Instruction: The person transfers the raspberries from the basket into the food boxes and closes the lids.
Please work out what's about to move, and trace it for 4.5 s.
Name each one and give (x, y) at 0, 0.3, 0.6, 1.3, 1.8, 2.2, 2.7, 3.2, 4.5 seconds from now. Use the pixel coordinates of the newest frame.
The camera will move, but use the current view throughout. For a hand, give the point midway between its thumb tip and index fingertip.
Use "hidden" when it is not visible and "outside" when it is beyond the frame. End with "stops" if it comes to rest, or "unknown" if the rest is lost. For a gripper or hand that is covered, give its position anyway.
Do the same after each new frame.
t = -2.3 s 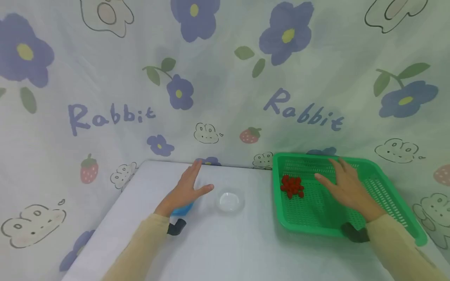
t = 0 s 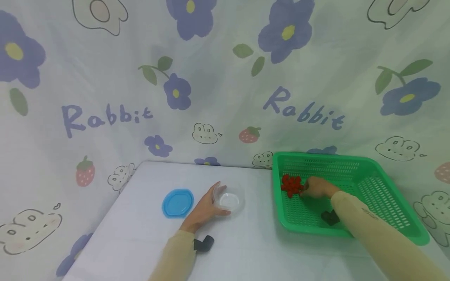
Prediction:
red raspberry: hidden hidden hidden (301, 191) (302, 184) (304, 177) (294, 172) (276, 172) (231, 191)

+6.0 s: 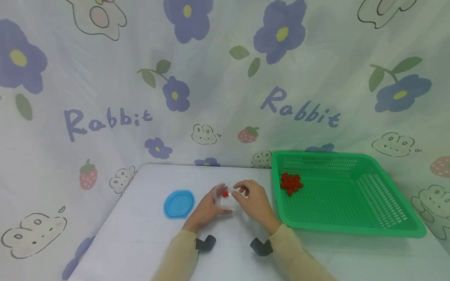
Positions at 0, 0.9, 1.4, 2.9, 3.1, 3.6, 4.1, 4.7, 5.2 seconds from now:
red raspberry: hidden hidden hidden hidden hidden hidden (296, 174) (296, 167) (293, 162)
right hand: (226, 192) (265, 162) (284, 154) (296, 174) (295, 177) (297, 177) (294, 178) (292, 172) (288, 162)

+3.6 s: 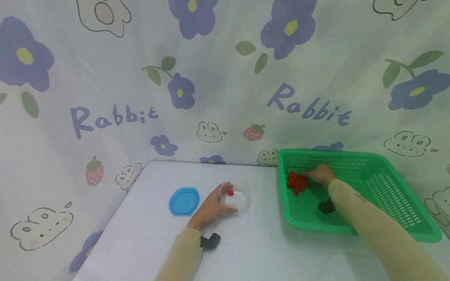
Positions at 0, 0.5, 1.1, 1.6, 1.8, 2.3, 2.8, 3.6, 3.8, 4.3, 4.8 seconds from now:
red raspberry: hidden (303, 174) (304, 166) (301, 161) (299, 160) (296, 164) (285, 171) (253, 179) (248, 181) (240, 186) (239, 190)
right hand: (304, 176) (300, 177) (299, 172) (295, 161) (292, 161) (290, 167) (279, 175) (249, 183) (243, 185) (234, 189) (233, 194)

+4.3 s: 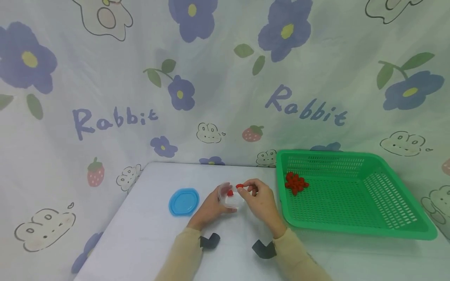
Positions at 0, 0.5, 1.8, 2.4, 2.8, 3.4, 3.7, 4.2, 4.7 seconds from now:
red raspberry: (239, 186) (239, 190) hidden (241, 197) stops
right hand: (233, 189) (233, 194) (232, 189) (248, 174) (262, 164) (282, 153) (290, 153) (298, 159) (301, 169)

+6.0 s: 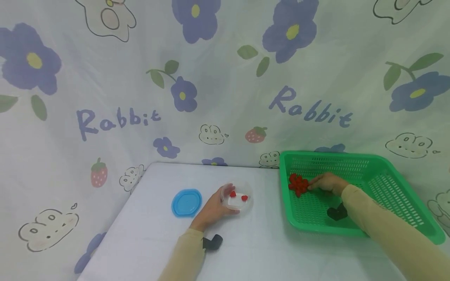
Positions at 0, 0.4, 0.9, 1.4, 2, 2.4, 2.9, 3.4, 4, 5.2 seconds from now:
red raspberry: (309, 187) (309, 187) (311, 184) (309, 178) (302, 173) (292, 174) (278, 175) (261, 181) (245, 185) (237, 191)
right hand: (303, 187) (304, 187) (306, 185) (303, 178) (294, 174) (285, 175) (272, 179) (254, 184) (238, 189) (231, 193)

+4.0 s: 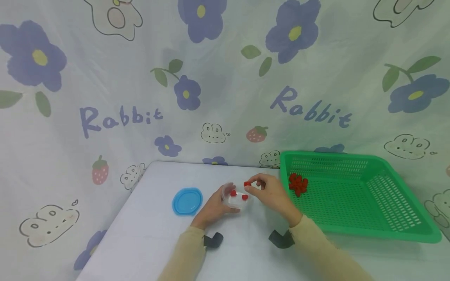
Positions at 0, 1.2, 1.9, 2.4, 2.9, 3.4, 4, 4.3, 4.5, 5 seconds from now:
red raspberry: (247, 183) (239, 189) (230, 198) stops
right hand: (240, 187) (232, 191) (231, 194) (230, 193) (231, 190) (245, 180) (274, 167) (287, 162) (293, 160) (300, 161)

